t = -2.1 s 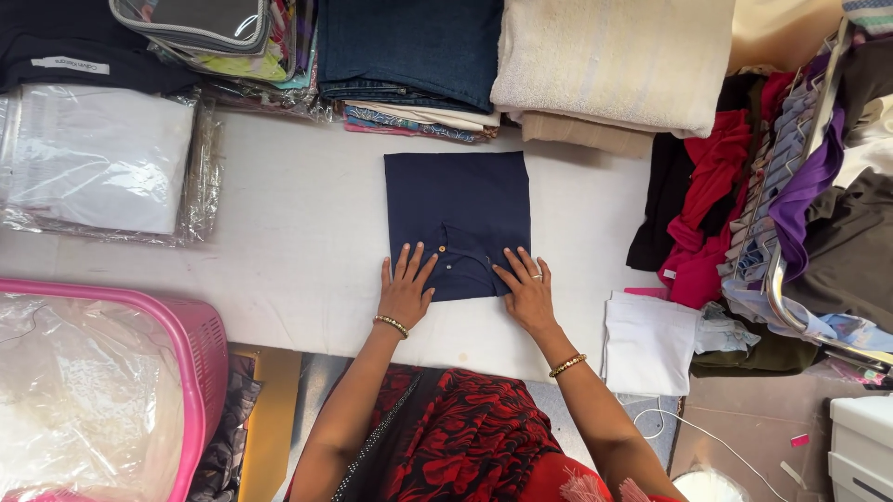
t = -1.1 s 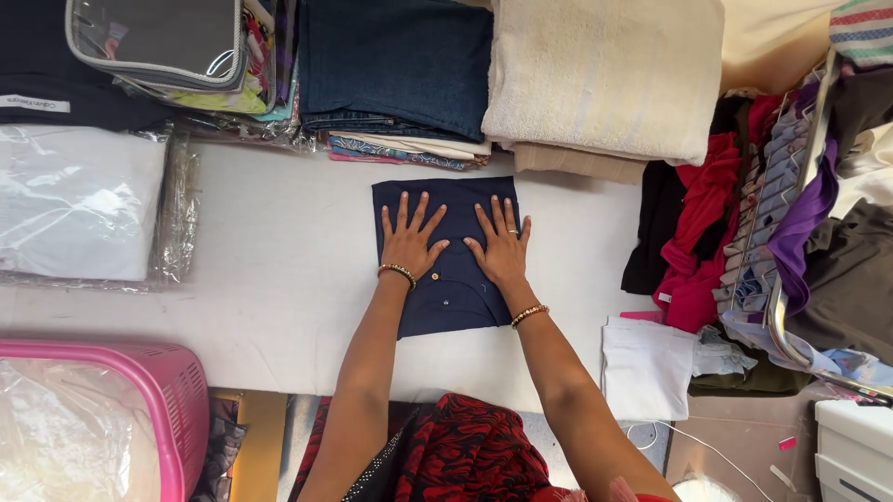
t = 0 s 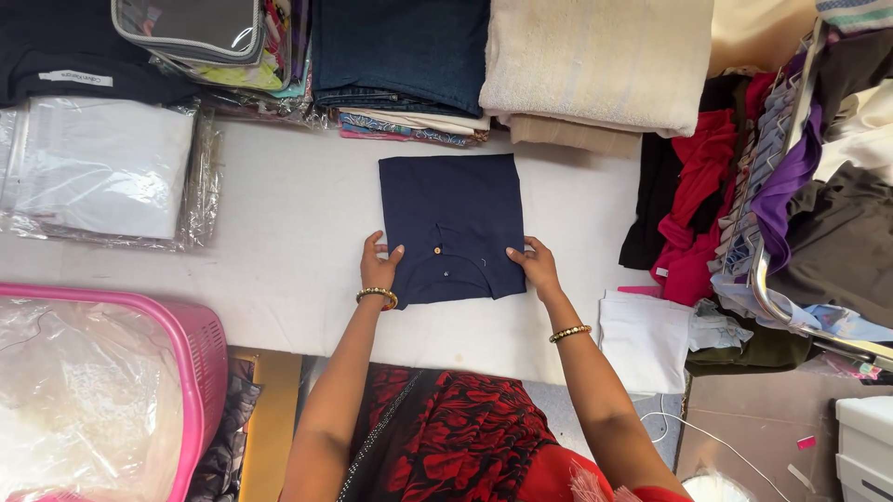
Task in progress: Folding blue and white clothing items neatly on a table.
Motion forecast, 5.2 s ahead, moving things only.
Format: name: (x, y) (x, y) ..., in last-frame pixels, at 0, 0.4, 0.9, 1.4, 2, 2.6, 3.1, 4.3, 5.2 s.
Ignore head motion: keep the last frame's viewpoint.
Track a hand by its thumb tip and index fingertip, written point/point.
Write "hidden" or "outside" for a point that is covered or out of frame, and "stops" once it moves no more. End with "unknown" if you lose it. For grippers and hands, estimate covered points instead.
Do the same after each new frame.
folded navy buttoned shirt: (453, 229) (455, 232) (438, 223) (410, 39) (410, 34) (388, 63) stops
white satin camisole: (860, 139) (860, 139) (860, 139) (860, 139) (860, 139) (860, 139) (860, 139) (860, 139) outside
left hand: (399, 248)/(382, 230) (410, 253)/(401, 237) (385, 234)/(383, 204) (349, 78)/(325, 33) (364, 77)/(360, 28) (423, 11)/outside (401, 46)/(400, 12) (467, 366)/(472, 349) (425, 359)/(423, 330)
right hand: (507, 250)/(515, 239) (501, 258)/(500, 245) (494, 247)/(491, 215) (462, 95)/(482, 63) (436, 47)/(437, 11) (430, 20)/outside (438, 53)/(454, 14) (591, 254)/(599, 234) outside

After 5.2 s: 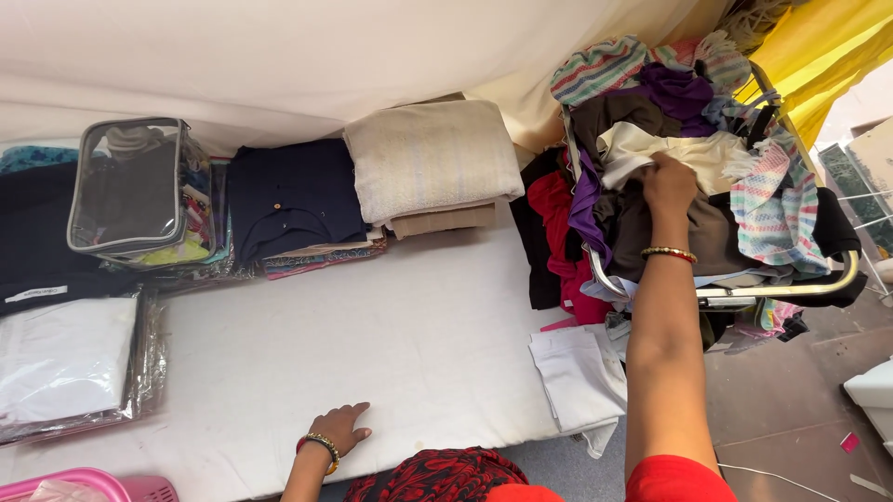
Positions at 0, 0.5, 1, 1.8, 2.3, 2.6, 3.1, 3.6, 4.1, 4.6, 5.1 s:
white satin camisole: (673, 156) (545, 180) (325, 315) (319, 311) (363, 343) (363, 344) (365, 322) (338, 269) (349, 333) stops
left hand: (369, 430)/(366, 405) (376, 370)/(378, 350) (268, 359)/(282, 350) (283, 397)/(274, 361) (307, 419)/(319, 410) (304, 418)/(319, 409) (288, 357)/(289, 341) (225, 299)/(231, 293) (276, 432)/(296, 424) (333, 404)/(343, 394) (368, 422)/(375, 402)
right hand: (657, 169)/(654, 157) (514, 231)/(526, 201) (370, 393)/(359, 381) (365, 284)/(359, 274) (456, 388)/(456, 378) (442, 381)/(453, 352) (457, 315)/(453, 312) (464, 252)/(462, 250) (450, 396)/(450, 394) (452, 359)/(464, 341) (447, 339)/(447, 335)

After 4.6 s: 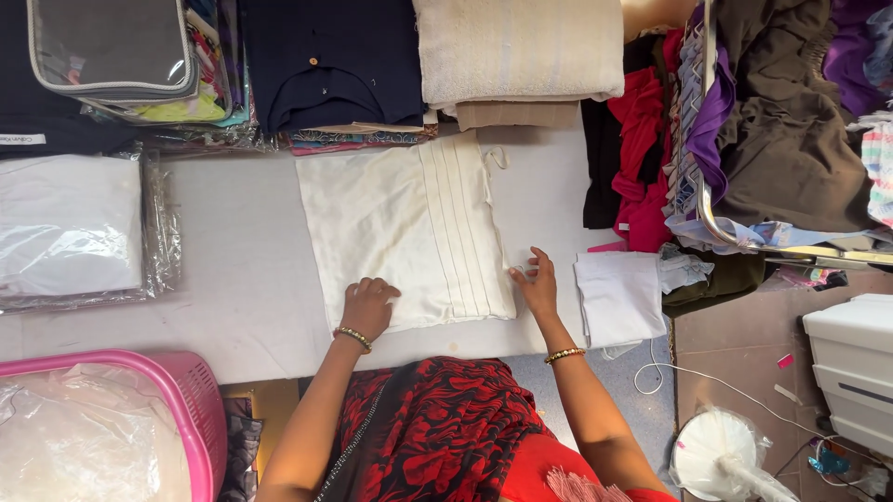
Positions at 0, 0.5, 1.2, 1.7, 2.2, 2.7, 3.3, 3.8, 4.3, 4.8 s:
white satin camisole: (405, 236) (405, 236) (403, 229) (404, 226) (399, 232) (403, 230) (412, 230) (403, 232) (404, 216) (406, 222)
left hand: (388, 307)/(398, 297) (423, 326)/(430, 306) (477, 259)/(494, 250) (475, 250)/(482, 248) (461, 255)/(471, 248) (467, 255)/(475, 257) (434, 331)/(453, 306) (367, 337)/(379, 310) (343, 277)/(345, 269) (349, 286)/(305, 255)
right hand: (514, 271)/(528, 252) (513, 251)/(512, 245) (510, 238)/(503, 240) (510, 246)/(504, 242) (481, 267)/(468, 253) (492, 279)/(500, 273) (518, 311)/(527, 289) (504, 283)/(496, 251) (492, 252)/(493, 236) (490, 251)/(514, 222)

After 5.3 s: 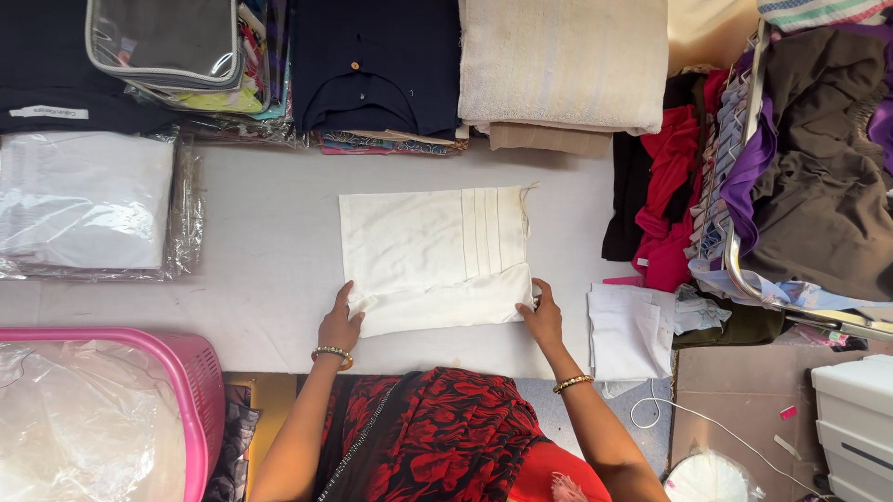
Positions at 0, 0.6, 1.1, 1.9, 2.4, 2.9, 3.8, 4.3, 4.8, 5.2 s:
white satin camisole: (437, 261) (436, 250) (436, 250) (440, 279) (443, 284) (436, 280) stops
left hand: (364, 313)/(349, 278) (403, 308)/(408, 279) (366, 246)/(358, 224) (350, 271)/(362, 267) (382, 290)/(396, 279) (491, 283)/(505, 263) (499, 264)/(510, 242) (428, 275)/(439, 260) (377, 304)/(373, 292) (368, 297)/(361, 275)
right hand: (516, 304)/(535, 278) (485, 282)/(492, 253) (514, 239)/(520, 221) (532, 265)/(522, 258) (556, 278)/(546, 245) (551, 250)/(548, 247) (502, 270)/(509, 246) (520, 272)/(513, 252) (512, 281)/(522, 244) (517, 289)/(529, 260)

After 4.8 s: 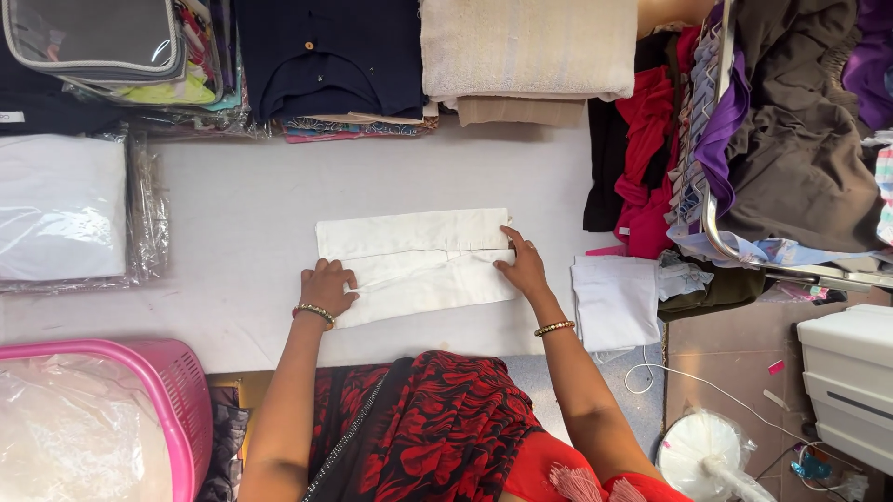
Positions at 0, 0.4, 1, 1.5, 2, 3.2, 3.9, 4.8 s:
white satin camisole: (417, 265) (418, 266) (423, 261) (423, 261) (422, 262) (452, 257) (464, 254) (465, 257)
left hand: (359, 298)/(354, 287) (350, 292)/(341, 270) (417, 295)/(418, 264) (336, 274)/(298, 252) (345, 274)/(335, 266) (411, 269)/(413, 242) (456, 266)/(465, 246) (491, 233)/(493, 198)
right hand: (495, 265)/(503, 227) (500, 272)/(511, 242) (454, 278)/(458, 247) (457, 270)/(464, 239) (456, 267)/(464, 237) (471, 267)/(471, 246) (488, 262)/(504, 232) (497, 280)/(521, 249)

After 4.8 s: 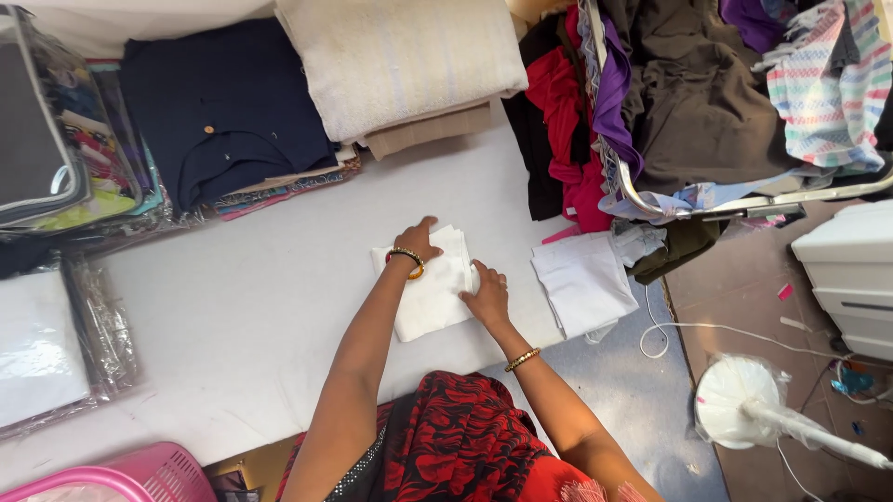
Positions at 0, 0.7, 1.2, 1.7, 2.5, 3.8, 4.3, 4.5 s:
white satin camisole: (427, 283) (414, 259) (385, 279) stops
left hand: (442, 254)/(435, 219) (380, 278)/(390, 267) (359, 339)/(369, 326) (398, 311)/(403, 294) (396, 300)/(399, 292) (398, 301)/(400, 295) (397, 326)/(400, 299) (385, 332)/(395, 303)
right hand: (460, 298)/(476, 261) (460, 268)/(450, 259) (441, 313)/(423, 293) (422, 310)/(410, 287) (420, 312)/(417, 307) (401, 330)/(398, 303) (426, 319)/(415, 309) (426, 311)/(413, 295)

